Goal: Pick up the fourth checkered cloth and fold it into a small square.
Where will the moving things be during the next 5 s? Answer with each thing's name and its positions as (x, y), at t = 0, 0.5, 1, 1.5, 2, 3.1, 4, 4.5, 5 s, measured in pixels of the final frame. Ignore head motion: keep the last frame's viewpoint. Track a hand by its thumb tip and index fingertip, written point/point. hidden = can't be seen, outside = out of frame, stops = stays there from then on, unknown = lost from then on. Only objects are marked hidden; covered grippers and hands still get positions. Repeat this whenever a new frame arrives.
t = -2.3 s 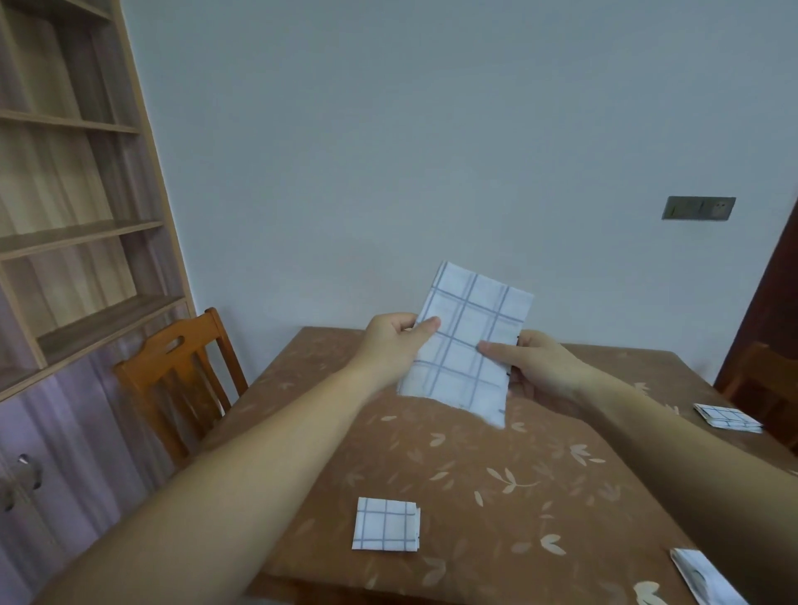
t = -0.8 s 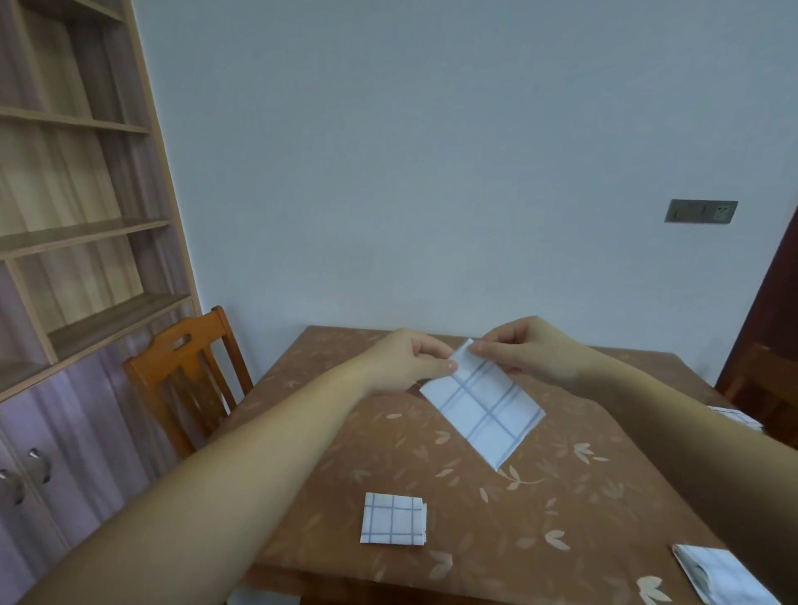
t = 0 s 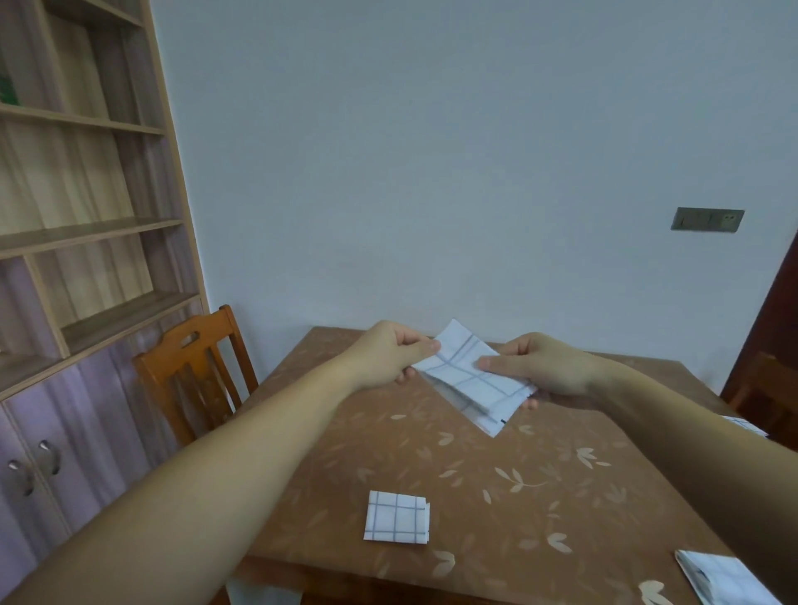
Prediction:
white cloth with blue checks: (476, 378) (445, 375) (424, 361) (380, 451) outside (86, 428) (243, 385) (281, 373) (277, 376)
left hand: (438, 342)/(440, 353) (433, 317)/(429, 342) (392, 321)/(368, 350) (351, 472)/(353, 485) outside (60, 463)/(76, 460) (228, 399)/(227, 401) (266, 384)/(267, 390) (258, 387)/(259, 389)
right hand: (473, 364)/(484, 390) (467, 361)/(504, 383) (435, 389)/(445, 405) (386, 488)/(375, 497) outside (102, 446)/(92, 456) (257, 406)/(254, 405) (294, 390)/(293, 391) (291, 396)/(296, 399)

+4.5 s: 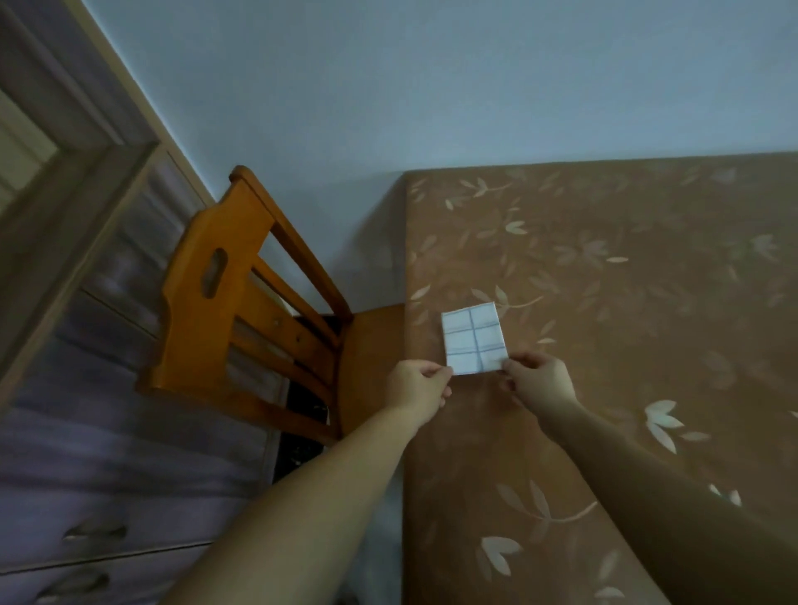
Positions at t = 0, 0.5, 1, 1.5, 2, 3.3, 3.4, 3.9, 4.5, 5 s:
white cloth with blue checks: (474, 339) (467, 348) (468, 337) (446, 321) (444, 315) stops
left hand: (449, 366)/(453, 377) (435, 378)/(434, 378) (444, 366)/(431, 357) (428, 350)/(424, 351) (419, 342)/(418, 343) (421, 368)/(403, 331) (431, 394)/(406, 346) outside/(611, 589) outside outside
right hand: (506, 364)/(499, 363) (523, 392)/(523, 388) (491, 368)/(490, 352) (475, 349)/(465, 339) (470, 344)/(463, 340) (484, 366)/(507, 320) (512, 391)/(540, 336) outside outside outside

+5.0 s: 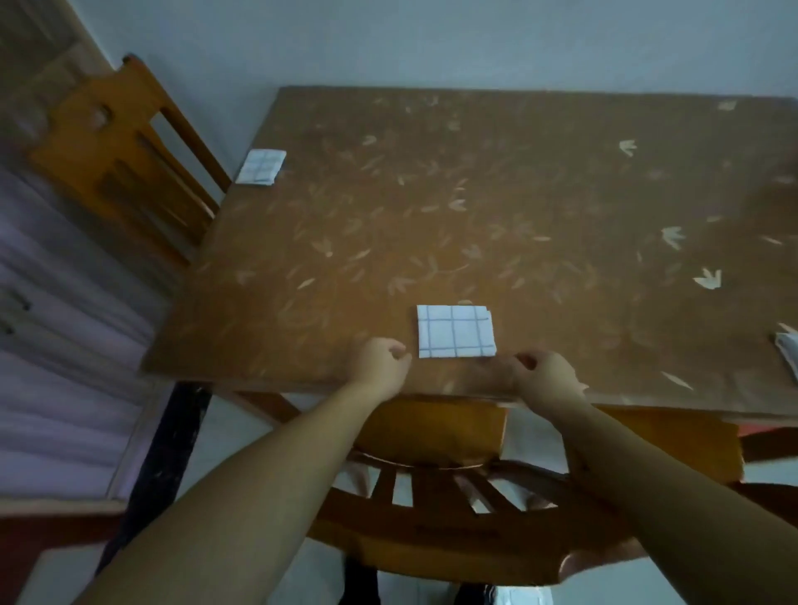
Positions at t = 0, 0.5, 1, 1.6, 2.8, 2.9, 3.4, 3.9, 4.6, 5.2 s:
white cloth with blue checks: (455, 331) (460, 327) (424, 331) (437, 353) (430, 353) stops
left hand: (412, 353)/(406, 349) (426, 342)/(429, 355) (389, 339)/(390, 348) (399, 364)/(401, 363) (399, 363)/(401, 346) (410, 362)/(419, 329) (404, 360)/(404, 323) (453, 344)/(443, 313) (708, 586)/(653, 501) outside
right hand: (510, 357)/(516, 357) (489, 341)/(492, 350) (457, 351)/(455, 359) (465, 367)/(470, 366) (462, 365)/(466, 355) (448, 362)/(449, 334) (455, 365)/(460, 334) (527, 341)/(543, 308) outside outside

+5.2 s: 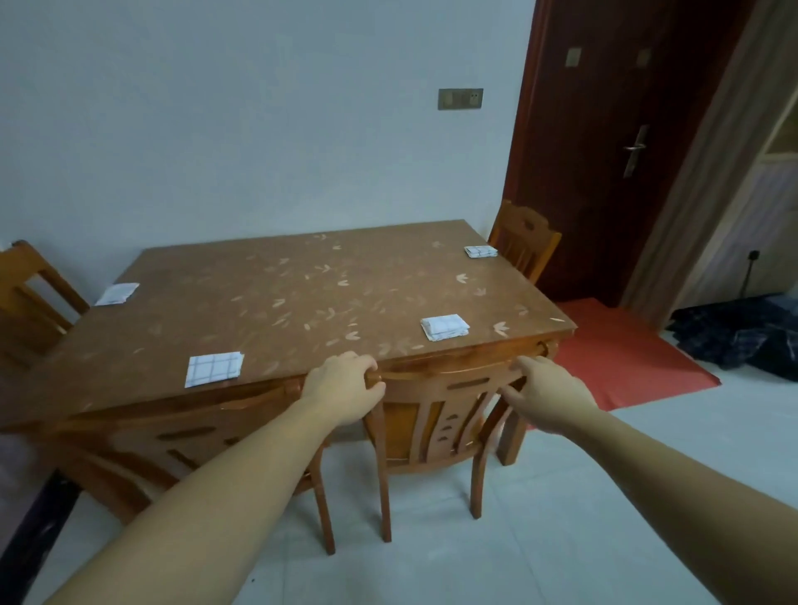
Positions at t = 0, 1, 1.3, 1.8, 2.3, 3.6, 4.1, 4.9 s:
white cloth with pale blue checks: (445, 327) (445, 327) (445, 327) (442, 325) (424, 334) stops
left hand: (387, 376)/(378, 363) (433, 317)/(430, 323) (436, 322)/(430, 329) (429, 323)/(426, 330) (409, 335)/(404, 341) (412, 342)/(406, 340) (407, 307)/(399, 304) (587, 262)/(569, 255)
right hand: (501, 381)/(506, 368) (477, 308)/(480, 311) (475, 318)/(478, 325) (459, 324)/(461, 327) (439, 332)/(446, 338) (440, 337)/(446, 340) (453, 297)/(461, 301) (644, 269)/(642, 261)

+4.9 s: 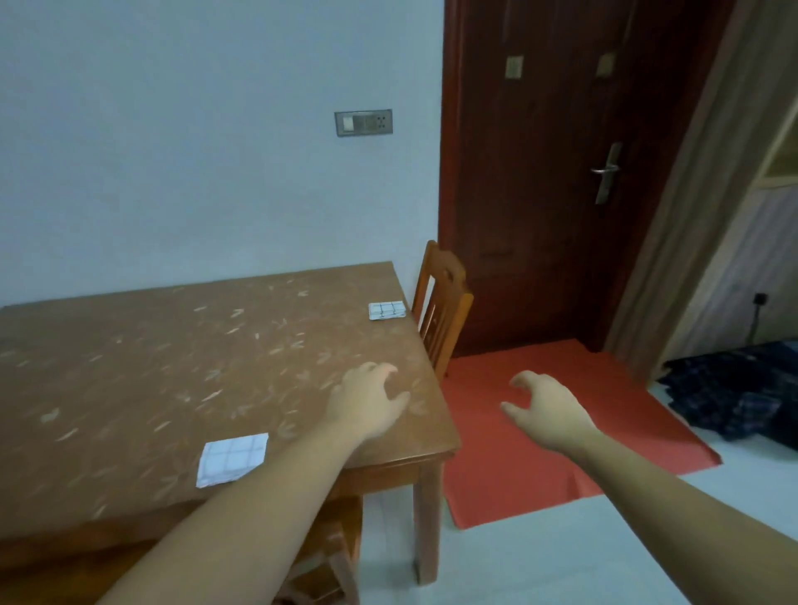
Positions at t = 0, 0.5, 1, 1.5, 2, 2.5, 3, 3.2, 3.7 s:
left hand: (410, 390)/(398, 368) (481, 325)/(467, 313) (472, 270)/(458, 270) (428, 259)/(412, 258) (389, 269)/(373, 274) (398, 302)/(403, 305) (403, 310)/(395, 319) stops
right hand: (503, 401)/(512, 380) (540, 322)/(540, 310) (521, 260)/(517, 254) (460, 238)/(452, 237) (404, 247)/(404, 249) (384, 288)/(386, 291) (378, 306)/(367, 311) (374, 304)/(370, 309) (387, 299)/(389, 296)

